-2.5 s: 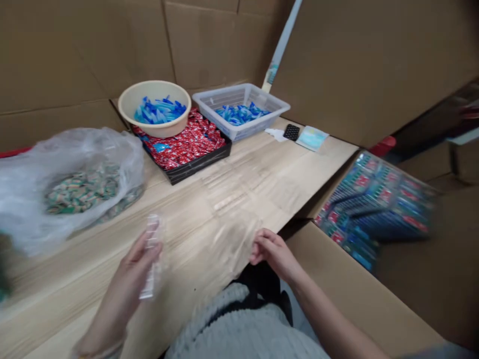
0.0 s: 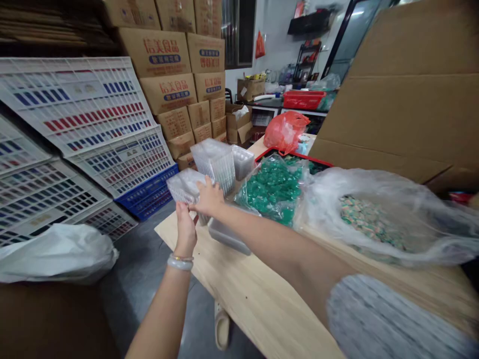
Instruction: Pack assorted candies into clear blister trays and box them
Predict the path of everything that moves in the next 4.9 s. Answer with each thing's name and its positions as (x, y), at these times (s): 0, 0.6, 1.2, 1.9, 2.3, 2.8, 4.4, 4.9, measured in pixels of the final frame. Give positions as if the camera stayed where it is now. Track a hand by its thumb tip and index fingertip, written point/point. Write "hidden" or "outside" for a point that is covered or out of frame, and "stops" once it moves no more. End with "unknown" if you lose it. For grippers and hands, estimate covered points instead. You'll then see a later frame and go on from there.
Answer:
stack of clear blister trays: (187, 188) (190, 188) outside outside outside outside outside outside
left hand: (181, 202)/(183, 197) (191, 202)/(184, 192) outside outside outside/(447, 352) outside unknown
right hand: (186, 205)/(197, 183) (210, 228)/(219, 185) outside outside outside outside outside unknown

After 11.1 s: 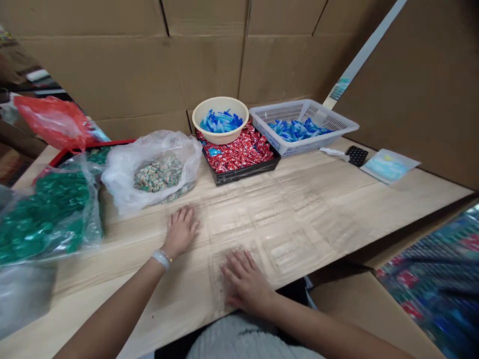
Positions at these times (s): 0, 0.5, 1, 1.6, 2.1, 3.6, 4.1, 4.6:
clear blister tray: (307, 204) (315, 193) (307, 195) (288, 197) (288, 198) hidden hidden hidden
clear blister tray: (341, 231) (341, 231) (332, 227) (323, 238) (319, 240) hidden hidden hidden
clear blister tray: (290, 250) (290, 250) (283, 244) (270, 254) (262, 254) hidden hidden hidden
clear blister tray: (237, 271) (261, 272) (261, 272) (261, 272) (261, 272) hidden hidden hidden
left hand: (196, 219)/(192, 208) (286, 292)/(288, 255) (305, 284)/(317, 255) (291, 274)/(301, 260) (276, 284)/(289, 266) outside unknown
right hand: (227, 305)/(220, 268) (318, 189)/(321, 181) (335, 208)/(344, 200) (287, 188)/(286, 178) (316, 221)/(315, 206) (121, 198)/(127, 196) (133, 235)/(140, 232) (171, 181)/(172, 184)

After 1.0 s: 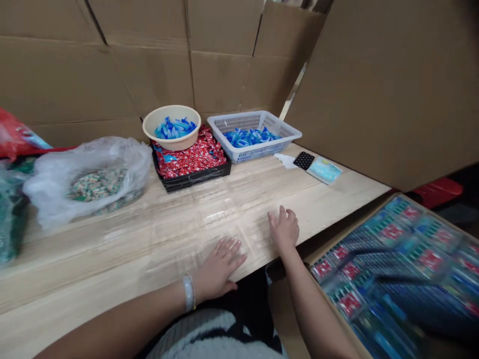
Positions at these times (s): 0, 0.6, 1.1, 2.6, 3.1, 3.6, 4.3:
clear blister tray: (251, 199) (236, 202) (234, 203) hidden hidden hidden hidden
clear blister tray: (268, 229) (256, 240) (252, 243) hidden hidden hidden hidden
clear blister tray: (228, 249) (213, 261) (205, 262) hidden hidden hidden hidden
left hand: (234, 290)/(248, 258) (221, 280)/(233, 264) (205, 292)/(219, 272) outside unknown
right hand: (271, 210)/(282, 203) (235, 193)/(237, 184) (255, 224)/(258, 210) (13, 210)/(33, 207) (33, 252)/(51, 248) (113, 189)/(116, 193) (83, 199)/(80, 201)

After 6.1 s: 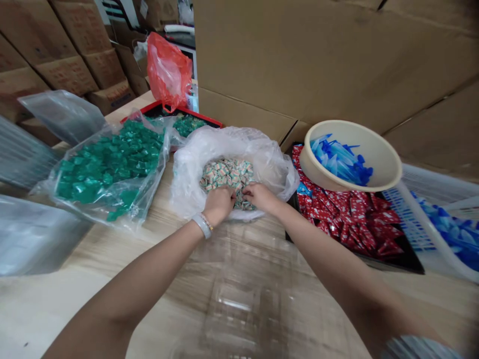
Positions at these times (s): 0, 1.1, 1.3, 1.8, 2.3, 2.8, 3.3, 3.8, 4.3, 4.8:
left hand: (233, 199)/(234, 200) (233, 199)/(233, 200) (233, 200)/(234, 198) (232, 203)/(231, 200) (231, 203)/(230, 202) (231, 204)/(230, 202) (229, 200)/(229, 201) (235, 196)/(234, 200) (240, 196)/(241, 202) (247, 195)/(246, 193)
right hand: (245, 197)/(242, 198) (240, 197)/(241, 203) (241, 200)/(241, 203) (242, 197)/(243, 203) (242, 199)/(242, 201) (242, 200)/(242, 202) (241, 199)/(239, 197) (245, 199)/(244, 199) (249, 195)/(248, 193) (252, 193)/(251, 191)

